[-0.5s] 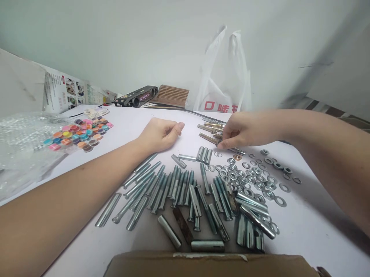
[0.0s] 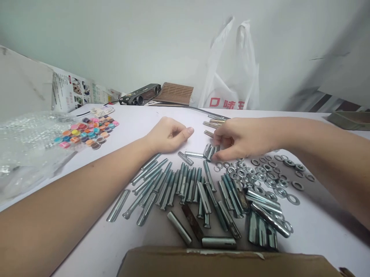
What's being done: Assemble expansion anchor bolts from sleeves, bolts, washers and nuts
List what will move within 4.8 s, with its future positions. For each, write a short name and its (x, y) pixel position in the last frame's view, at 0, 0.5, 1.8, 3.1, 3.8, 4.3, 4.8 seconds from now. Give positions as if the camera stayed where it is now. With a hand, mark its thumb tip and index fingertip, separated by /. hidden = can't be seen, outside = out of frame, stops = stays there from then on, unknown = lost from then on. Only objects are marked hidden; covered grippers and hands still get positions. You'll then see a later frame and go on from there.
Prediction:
short silver sleeve: (216, 153) (222, 125) (202, 120) (196, 129) (194, 138) stops
silver flared bolt: (209, 175) (208, 175) (194, 133) stops
left hand: (194, 131)/(181, 145) (200, 171)/(213, 177) (200, 141)/(186, 144) (199, 148)/(193, 148) (201, 153)/(198, 147) (202, 146)/(201, 143) (202, 147)/(197, 147)
right hand: (213, 160)/(225, 154) (219, 111)/(219, 136) (193, 119)/(196, 119) (187, 130)/(189, 126) (215, 170)/(230, 164) (215, 169)/(231, 166) (216, 164)/(228, 162)

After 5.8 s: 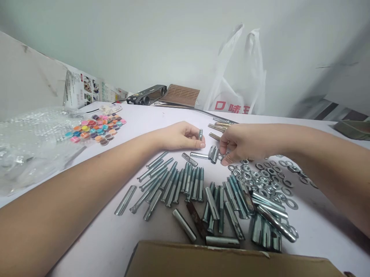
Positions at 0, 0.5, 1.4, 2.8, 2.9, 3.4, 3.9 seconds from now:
small silver washer: hidden hidden (225, 167) (201, 133) (202, 132) (201, 137) (200, 137)
right hand: (223, 164)/(225, 157) (224, 166)/(229, 160) (225, 167)/(244, 161) (201, 130)/(212, 141) (201, 131)/(211, 141) (211, 118)/(217, 129) (226, 131)/(239, 136)

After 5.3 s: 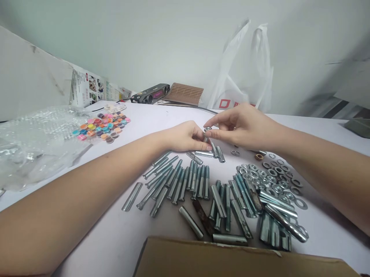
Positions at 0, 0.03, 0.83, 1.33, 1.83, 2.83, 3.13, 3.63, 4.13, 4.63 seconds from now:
short silver sleeve: (206, 139) (206, 139) (206, 139) (205, 139) (204, 138) (213, 123) (216, 120) (228, 118) stops
silver flared bolt: (206, 136) (206, 136) (207, 137) (205, 136) (205, 136) (215, 123) (218, 118) (230, 119) stops
small silver washer: (206, 134) (206, 134) (207, 135) (206, 135) (205, 134) (222, 123) hidden hidden hidden hidden
silver hex nut: (207, 129) (207, 129) (208, 131) (206, 132) (206, 132) (224, 123) hidden hidden hidden hidden
left hand: (214, 151)/(207, 151) (214, 151)/(207, 151) (213, 151)/(203, 152) (214, 150)/(205, 152) (212, 151)/(205, 152) (206, 128)/(206, 127) (212, 131)/(208, 129) (199, 107)/(197, 127) (202, 112)/(197, 127) (203, 131)/(199, 134)
right hand: (205, 136)/(205, 133) (205, 135)/(204, 133) (218, 116)/(215, 132) (225, 109)/(208, 127) (210, 132)/(202, 124) (222, 115)/(228, 133) (221, 107)/(222, 121) (236, 121)/(246, 126) (230, 120)/(244, 127) unknown

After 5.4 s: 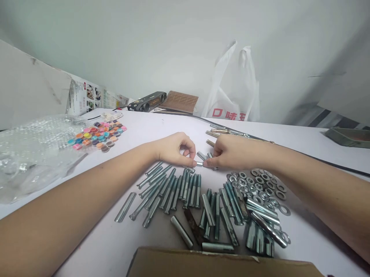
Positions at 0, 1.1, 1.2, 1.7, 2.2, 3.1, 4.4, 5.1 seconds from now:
long silver sleeve: (198, 164) (197, 136) (193, 134) (195, 123) (195, 126) (193, 123) (197, 132) (194, 142)
silver flared bolt: (198, 191) (200, 191) (199, 185) (196, 148) (198, 143) (198, 145) (197, 146) (195, 140)
short silver sleeve: (202, 156) (205, 151) (204, 152) hidden hidden hidden hidden (213, 152)
left hand: (196, 167)/(192, 162) (197, 139)/(199, 137) (197, 135)/(200, 135) (200, 123)/(198, 126) (201, 125)/(197, 126) (200, 119)/(201, 123) (206, 137)/(194, 142) (200, 154)/(194, 153)
right hand: (205, 165)/(224, 164) (200, 178)/(210, 185) (198, 171)/(214, 175) (200, 149)/(200, 150) (201, 145)/(197, 147) (200, 146)/(195, 145) (199, 147)/(195, 148) (212, 143)/(220, 150)

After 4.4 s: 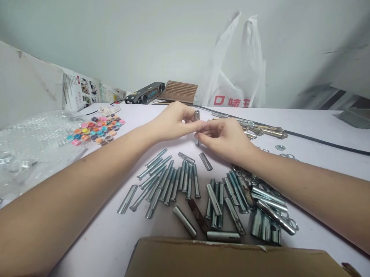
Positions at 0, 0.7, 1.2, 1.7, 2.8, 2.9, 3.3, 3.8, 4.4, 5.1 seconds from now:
long silver sleeve: (197, 121) (194, 132) (194, 132) (193, 132) (193, 132) stops
silver flared bolt: (197, 136) (195, 129) stops
small silver washer: hidden hidden hidden (233, 166) (233, 167) (234, 168) (208, 136) (195, 127) stops
left hand: (207, 125)/(194, 131) (201, 144)/(194, 143) (200, 146)/(184, 144) (202, 138)/(198, 139) (202, 140)/(196, 142) (202, 140)/(196, 142) (202, 142)/(197, 143) (203, 143)/(196, 145) (202, 141)/(199, 143) (201, 145)/(198, 145)
right hand: (200, 137)/(195, 138) (213, 132)/(222, 139) unknown

